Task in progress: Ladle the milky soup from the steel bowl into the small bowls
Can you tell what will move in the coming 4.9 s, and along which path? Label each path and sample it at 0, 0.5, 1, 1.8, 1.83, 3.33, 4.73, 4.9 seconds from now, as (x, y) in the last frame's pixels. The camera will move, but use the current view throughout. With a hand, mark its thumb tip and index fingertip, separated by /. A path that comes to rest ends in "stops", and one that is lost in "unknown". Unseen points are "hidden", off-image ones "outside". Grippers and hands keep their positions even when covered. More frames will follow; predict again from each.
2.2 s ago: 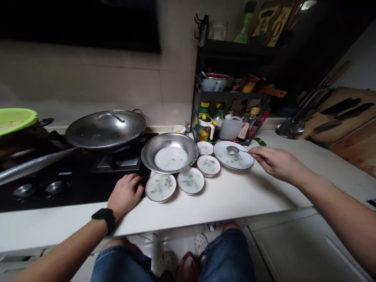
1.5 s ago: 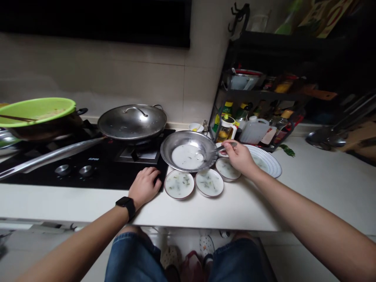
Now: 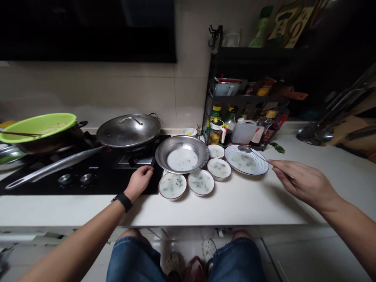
steel ladle: (263, 158) (261, 160) (213, 155) (212, 152) (213, 152) (210, 151) (242, 151) (218, 150)
left hand: (153, 170)/(154, 171) (162, 159)/(159, 161) (162, 153)/(159, 156) (164, 154)/(161, 157) (164, 155)/(161, 157) (165, 154)/(161, 158) (164, 157)/(161, 158) (163, 157)/(160, 158)
right hand: (273, 171)/(263, 166) (276, 171)/(267, 163) (223, 157)/(216, 155) (228, 145)/(226, 147) (230, 145)/(227, 146) (216, 146)/(215, 148) (254, 158)/(247, 155) (227, 149)/(223, 149)

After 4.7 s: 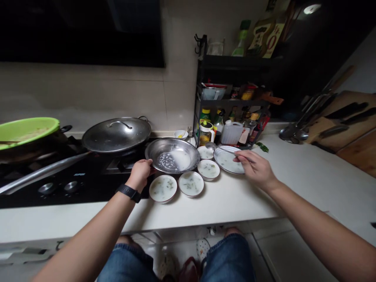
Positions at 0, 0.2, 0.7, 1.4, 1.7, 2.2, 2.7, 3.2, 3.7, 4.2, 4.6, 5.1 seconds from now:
steel ladle: (227, 152) (206, 152) (194, 156) (243, 152) (251, 156) (243, 153) (213, 150) (197, 157) (215, 151) (253, 156) (238, 154) (197, 156)
left hand: (154, 160)/(152, 161) (153, 160)/(150, 161) (154, 159)/(150, 161) (152, 160)/(150, 161) (152, 160)/(150, 161) (152, 153)/(148, 156) (152, 151)/(149, 154) stops
right hand: (237, 158)/(232, 156) (214, 151)/(211, 151) (207, 147)/(205, 149) (264, 147)/(260, 147) (264, 157)/(259, 156) (251, 165)/(244, 160) (223, 152)/(218, 152) (209, 147)/(208, 150) (234, 144)/(232, 144) (273, 148)/(270, 151) (249, 164)/(242, 162) (206, 147)/(205, 151)

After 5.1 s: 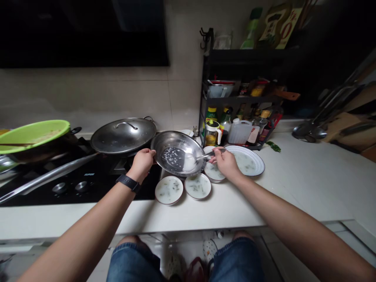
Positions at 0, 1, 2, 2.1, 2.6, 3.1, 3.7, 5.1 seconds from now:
steel ladle: (203, 157) (263, 155) (204, 158) (204, 159) (227, 151) (263, 155) (213, 153) (268, 154)
right hand: (213, 148)/(212, 151) (285, 148)/(280, 152) (213, 149)/(212, 152) (216, 148)/(215, 152) (247, 145)/(246, 146) (276, 156)/(272, 156) (225, 153)/(220, 152) (297, 151)/(291, 150)

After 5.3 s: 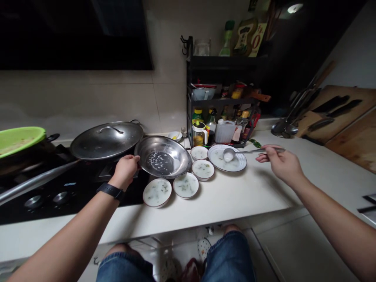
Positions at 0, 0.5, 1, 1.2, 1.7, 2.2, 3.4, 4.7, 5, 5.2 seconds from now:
steel ladle: (250, 152) (222, 148) (186, 149) (189, 157) (216, 149) (237, 154) (204, 153) (230, 154) (212, 155) (200, 157)
left hand: (143, 155)/(138, 160) (143, 155)/(139, 159) (138, 154)/(135, 159) (139, 154)/(135, 158) (136, 154)/(133, 158) (139, 152)/(136, 156) (140, 154)/(136, 157) (144, 167)/(143, 167) (144, 167)/(143, 170) (146, 172)/(144, 175)
right hand: (265, 147)/(261, 149) (235, 149)/(230, 148) (190, 149)/(188, 150) (197, 147)/(196, 150) (230, 139)/(229, 143) (248, 163)/(242, 161) (222, 143)/(221, 145) (247, 158)/(241, 155) (230, 152)/(226, 153) (217, 153)/(213, 155)

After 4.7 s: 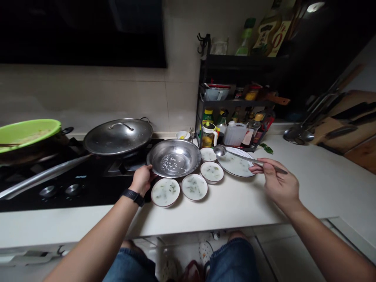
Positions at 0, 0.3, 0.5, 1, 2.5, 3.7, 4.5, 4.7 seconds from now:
steel ladle: (244, 158) (225, 159) (212, 160) (206, 170) (189, 190) (197, 159) (193, 175) (187, 188)
left hand: (153, 166)/(151, 165) (153, 165)/(151, 168) (155, 170)/(152, 174) (147, 183)/(146, 186) (138, 210)/(138, 218) (146, 201)/(151, 193) stops
right hand: (263, 164)/(256, 160) (246, 157)/(239, 157) (232, 157)/(225, 158) (225, 171)/(219, 171) (206, 192)/(201, 190) (211, 147)/(212, 150) (210, 178)/(204, 176) (202, 192)/(197, 192)

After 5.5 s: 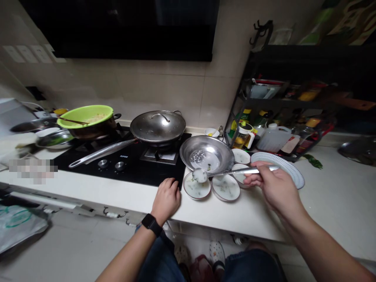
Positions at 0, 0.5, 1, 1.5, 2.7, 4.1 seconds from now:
steel ladle: (229, 172) (229, 158) (232, 168) (223, 188) (225, 158) (224, 184)
right hand: (253, 161)/(252, 164) (241, 151)/(239, 154) (255, 174)/(246, 171) (245, 187)/(238, 188) (236, 153)/(234, 155) (244, 171)/(242, 176)

